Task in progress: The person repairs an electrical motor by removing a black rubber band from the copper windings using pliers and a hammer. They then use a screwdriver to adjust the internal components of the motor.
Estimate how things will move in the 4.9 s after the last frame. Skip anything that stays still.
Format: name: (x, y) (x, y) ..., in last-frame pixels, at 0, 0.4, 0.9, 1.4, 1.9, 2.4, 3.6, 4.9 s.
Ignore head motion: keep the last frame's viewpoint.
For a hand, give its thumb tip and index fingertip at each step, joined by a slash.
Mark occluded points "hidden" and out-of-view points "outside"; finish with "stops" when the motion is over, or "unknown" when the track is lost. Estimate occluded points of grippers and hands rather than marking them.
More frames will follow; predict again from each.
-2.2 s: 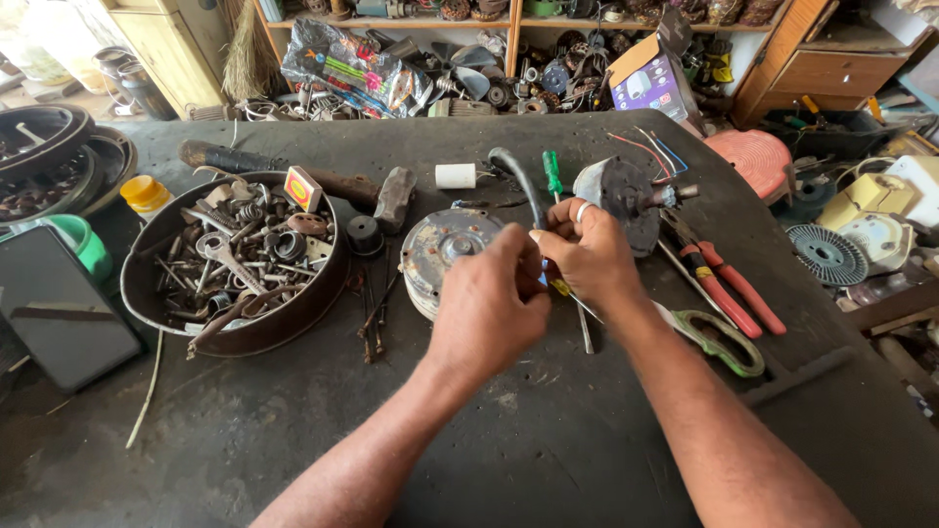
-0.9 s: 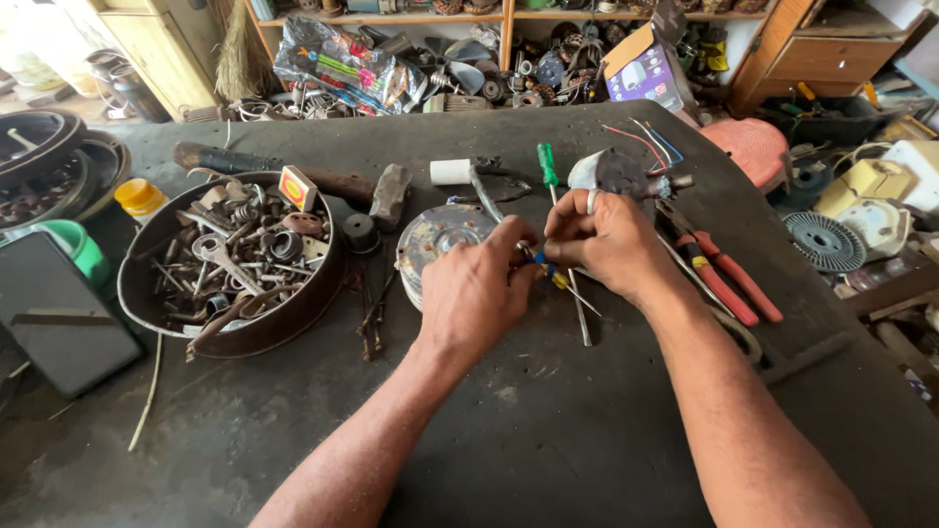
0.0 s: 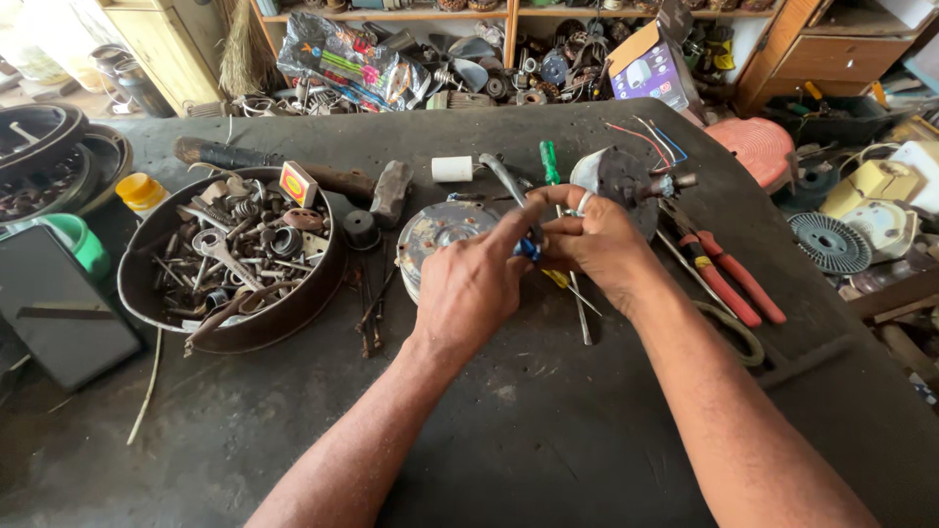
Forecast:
strip of blue tape: (527, 249) (531, 253) (537, 258) (535, 266) (546, 271) (543, 259) (867, 152) hidden
grey-sleeved wire cable: (512, 186) (492, 186) (515, 195) (509, 210) (510, 205) (497, 207) stops
left hand: (521, 264)/(526, 201) (518, 255)/(524, 205) (522, 280)/(519, 244) (569, 308)/(579, 289) (546, 279)/(549, 252) (541, 267)/(524, 255) (458, 209)/(442, 207) (437, 207)/(417, 197)
right hand: (540, 241)/(532, 205) (525, 231)/(522, 217) (540, 226)/(565, 201) (558, 272)/(548, 239) (561, 263)/(551, 233) (551, 245)/(548, 220) (926, 168)/(897, 151) (883, 170)/(899, 168)

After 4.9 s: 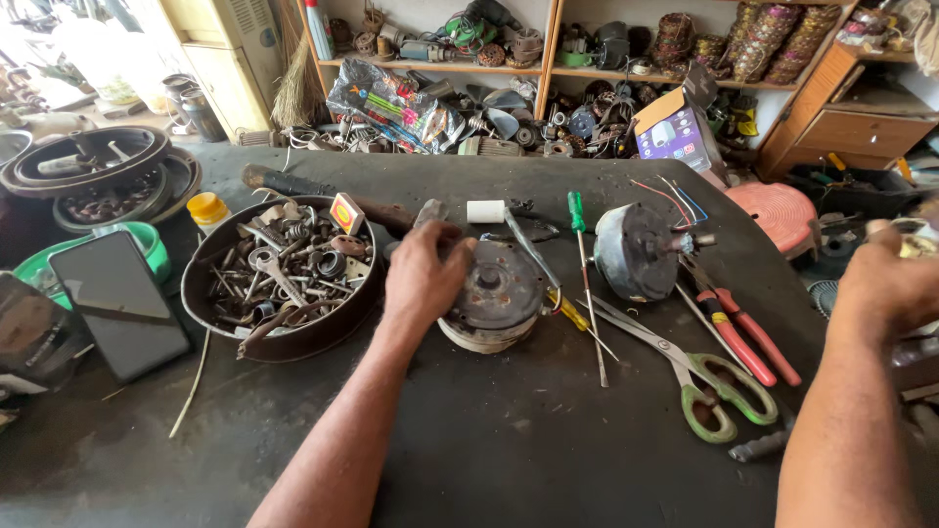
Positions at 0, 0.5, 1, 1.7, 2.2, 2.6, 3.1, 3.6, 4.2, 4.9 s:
red-handled pliers: (725, 317) (725, 317) (725, 317) (725, 317) (725, 317) (718, 318) (741, 296) (706, 332) (619, 346) (607, 385)
grey-sleeved wire cable: (533, 251) (533, 251) (522, 241) (569, 231) (560, 227) (538, 239) stops
left hand: (469, 242)/(451, 232) (516, 304)/(472, 236) (508, 359)/(487, 239) (520, 347)/(492, 240) (542, 330)/(551, 290) (543, 326)/(545, 304) (526, 342)/(516, 253) (534, 350)/(518, 253) (539, 343)/(521, 255) (528, 351)/(518, 258)
right hand: (891, 241)/(906, 240) (857, 223)/(855, 208) (528, 284)/(523, 264) (562, 304)/(562, 253) (565, 274)/(566, 255) (724, 296)/(734, 285) (727, 271)/(719, 278) (703, 356)/(722, 337) (668, 381)/(653, 361) (638, 443)/(621, 415)

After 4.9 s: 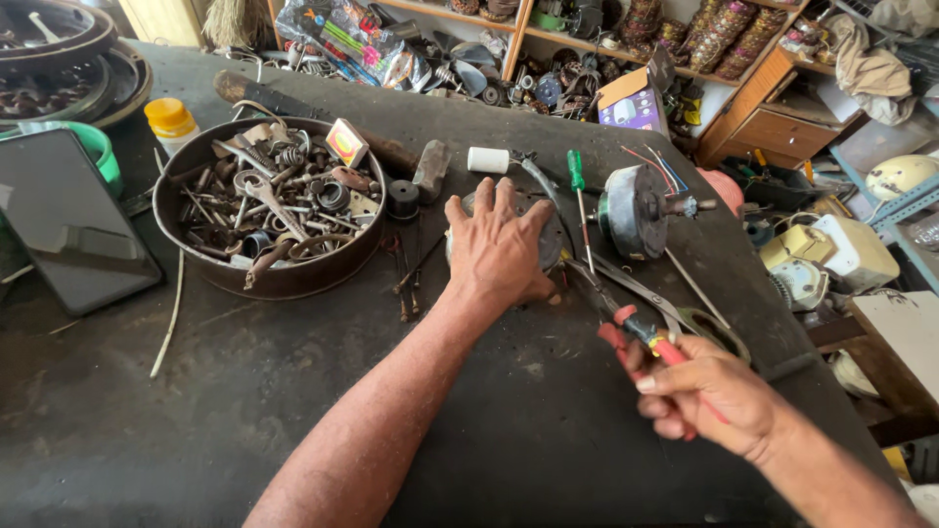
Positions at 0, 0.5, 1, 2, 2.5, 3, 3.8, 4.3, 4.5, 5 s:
red-handled pliers: (628, 331) (618, 331) (648, 300) (632, 306) (662, 283) (647, 247) (642, 306) (594, 347) (582, 348) (606, 345)
left hand: (549, 300)/(546, 208) (562, 293)/(550, 202) (545, 295)/(548, 208) (568, 290)/(537, 194) (561, 284)/(536, 196) (567, 284)/(536, 196) (556, 282)/(539, 194) (539, 247)/(536, 195) (537, 250)/(539, 199) (542, 263)/(542, 198)
right hand: (649, 384)/(631, 361) (617, 398)/(620, 368) (677, 333)/(663, 317) (653, 371)/(653, 330) (727, 325)/(693, 300) (729, 240)/(699, 229) (681, 365)/(665, 317) (641, 382)/(616, 379) (621, 380)/(575, 353) (609, 422)/(633, 342)

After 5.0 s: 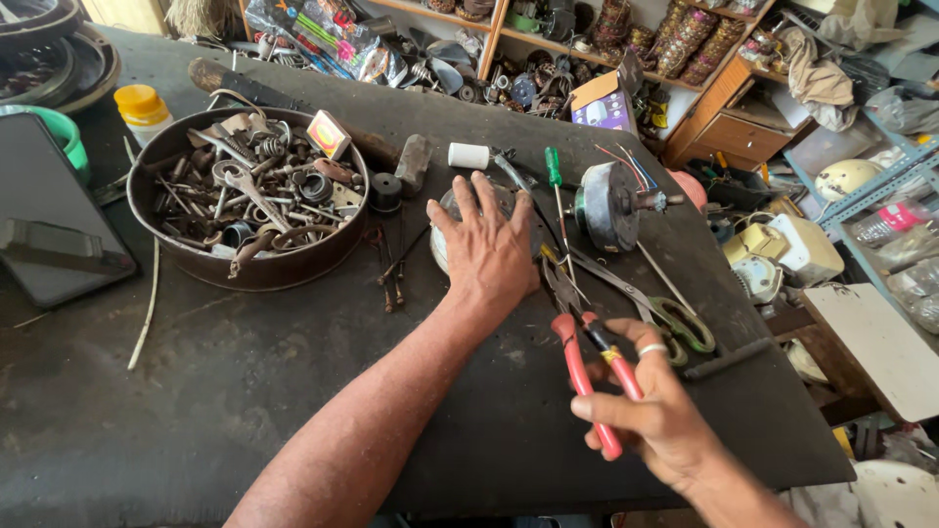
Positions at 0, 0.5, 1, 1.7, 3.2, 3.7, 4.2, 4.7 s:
red-handled pliers: (581, 331) (597, 317) (582, 330) (771, 306) (695, 283) stops
grey-sleeved wire cable: (525, 188) (525, 188) (525, 188) (525, 188) (552, 192) (559, 188) (561, 179) (548, 167)
left hand: (519, 256)/(519, 193) (524, 266)/(517, 195) (528, 260)/(519, 193) (523, 291)/(521, 194) (542, 265)/(472, 144) (523, 280)/(505, 165) (524, 264)/(465, 159) (506, 215)/(447, 170)
right hand: (584, 404)/(605, 330) (626, 358)/(622, 324) (626, 373)/(564, 325) (774, 353)/(773, 350) (557, 248)/(566, 229) (566, 224)/(579, 212) (550, 246)/(558, 265) (527, 246)/(559, 209)

